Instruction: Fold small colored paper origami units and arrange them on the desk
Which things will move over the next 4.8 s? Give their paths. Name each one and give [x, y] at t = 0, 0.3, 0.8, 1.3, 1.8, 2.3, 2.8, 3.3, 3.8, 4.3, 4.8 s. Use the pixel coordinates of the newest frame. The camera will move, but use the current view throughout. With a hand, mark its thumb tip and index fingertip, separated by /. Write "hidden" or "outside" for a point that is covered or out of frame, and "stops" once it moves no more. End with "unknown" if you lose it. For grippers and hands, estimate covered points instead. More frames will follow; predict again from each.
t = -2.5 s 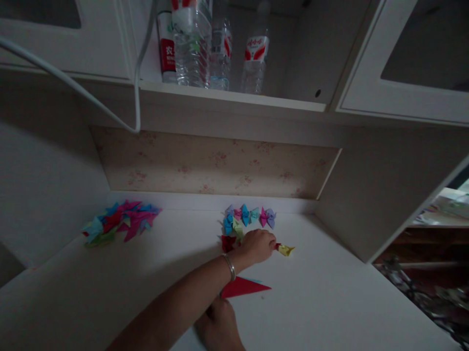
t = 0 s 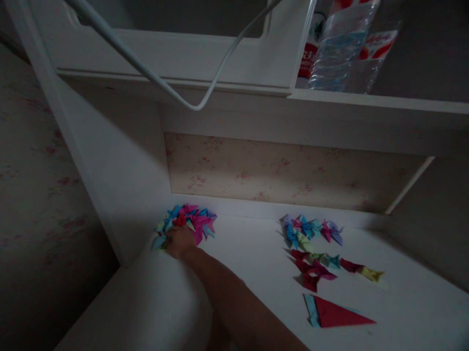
light blue origami crane: [162, 237] [182, 235] [273, 291] [269, 299] [262, 303] [263, 304] [263, 294] [263, 295] [261, 297] stops
right hand: [167, 243]/[164, 239] [190, 237]/[187, 237] [283, 290]/[282, 275] [279, 294]/[277, 294] [274, 309]/[267, 289] [273, 309]/[267, 294] [275, 299]/[269, 294] [277, 298]/[267, 294] [275, 298]/[267, 300] [277, 296]/[268, 298] [279, 294]/[271, 300]

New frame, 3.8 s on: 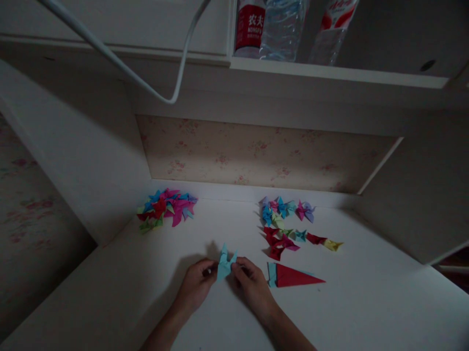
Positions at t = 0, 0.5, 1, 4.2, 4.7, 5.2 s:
light blue origami crane: [225, 264] [224, 265] [225, 267] hidden hidden [320, 210]

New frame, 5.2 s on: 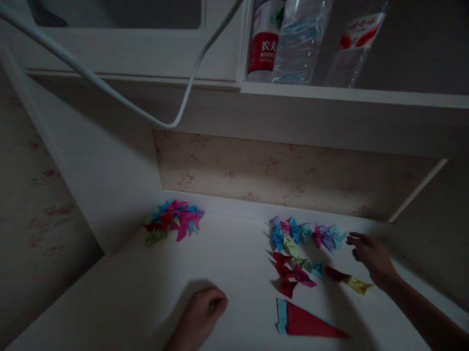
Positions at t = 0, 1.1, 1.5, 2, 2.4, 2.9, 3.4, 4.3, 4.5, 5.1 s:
pale yellow-green origami crane: [160, 235] [160, 235] [160, 235] [161, 235] [162, 235] [163, 235] [193, 246] [244, 314] stops
right hand: [348, 236]/[347, 235] [243, 341]/[240, 344] [243, 338]/[238, 340] [244, 334]/[242, 334] [245, 333]/[242, 333] [245, 332]/[243, 334] [247, 330]/[246, 328] [260, 323]/[256, 318] [262, 324]/[259, 304] [264, 320]/[261, 316]

